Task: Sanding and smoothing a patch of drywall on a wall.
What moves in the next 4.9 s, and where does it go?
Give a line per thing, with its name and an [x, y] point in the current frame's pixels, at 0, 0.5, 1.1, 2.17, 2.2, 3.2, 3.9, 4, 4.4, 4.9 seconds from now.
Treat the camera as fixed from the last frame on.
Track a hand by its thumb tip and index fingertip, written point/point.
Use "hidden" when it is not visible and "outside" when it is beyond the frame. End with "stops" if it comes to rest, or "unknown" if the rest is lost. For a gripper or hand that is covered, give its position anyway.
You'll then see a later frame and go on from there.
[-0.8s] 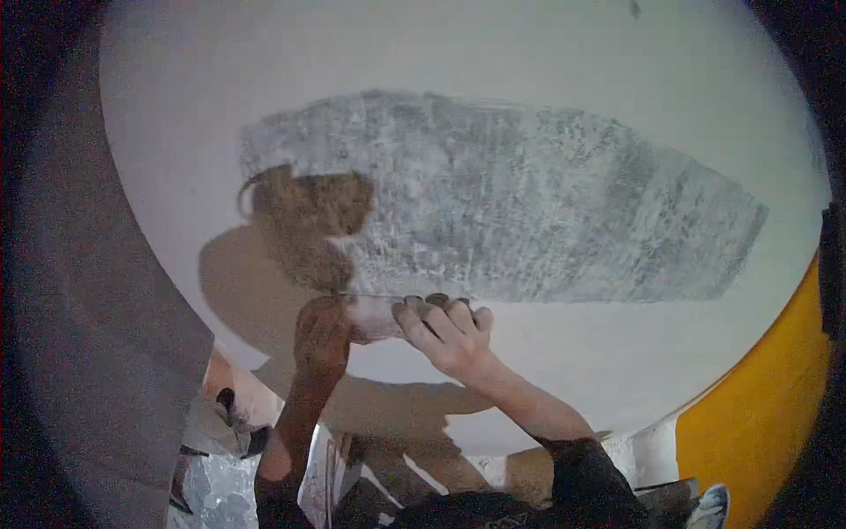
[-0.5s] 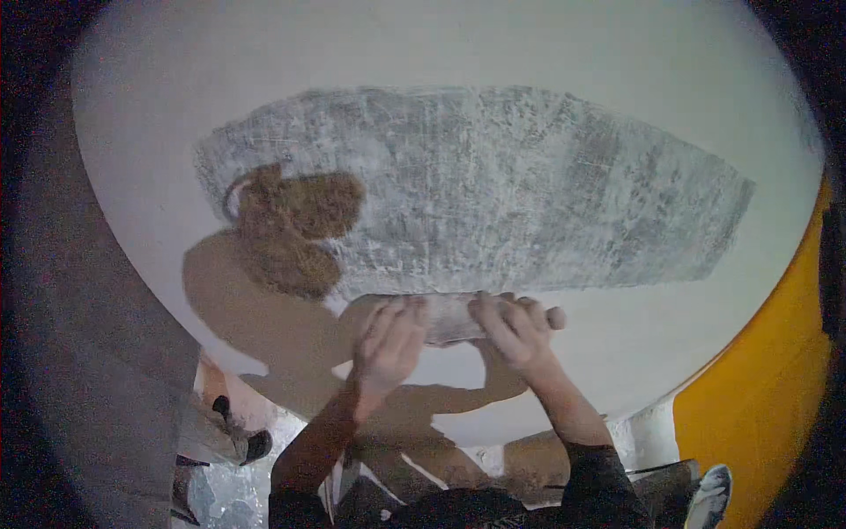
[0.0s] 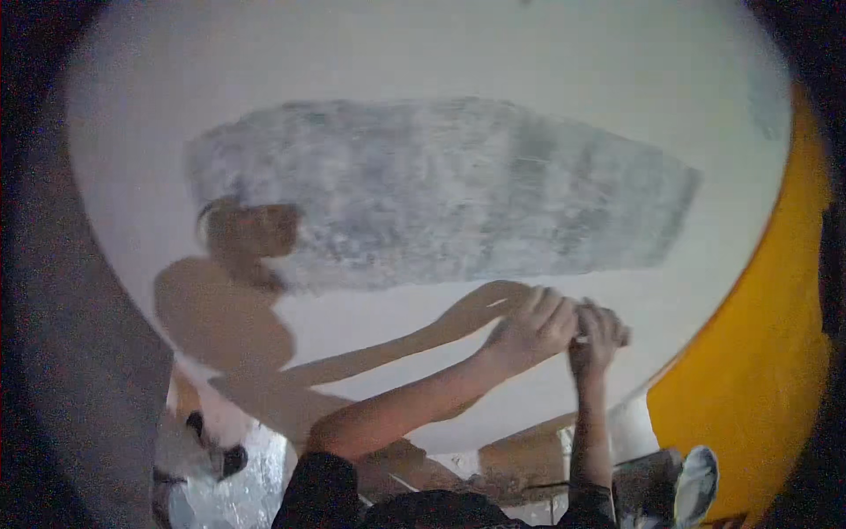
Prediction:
dusty gray sandpaper piece: [579, 321] [609, 277] [603, 275] [503, 158] [573, 160] [357, 110] [488, 201] [641, 205] [436, 307] [510, 449]
left hand: [552, 324]/[558, 310] [406, 273]/[392, 237] [392, 261]/[355, 230] [419, 379]/[397, 376] [403, 373]/[382, 370] [321, 434]/[256, 404] [384, 422]/[362, 392] [362, 424]/[339, 396] [408, 423]/[391, 385] [487, 456]/[475, 454]
right hand: [578, 317]/[579, 305] [610, 282]/[617, 268] [587, 277]/[592, 270] [506, 179]/[510, 153] [550, 159]/[556, 138] [325, 131]/[347, 139] [475, 217]/[486, 208] [620, 210]/[624, 221] [434, 317]/[442, 315] [509, 474]/[512, 462]

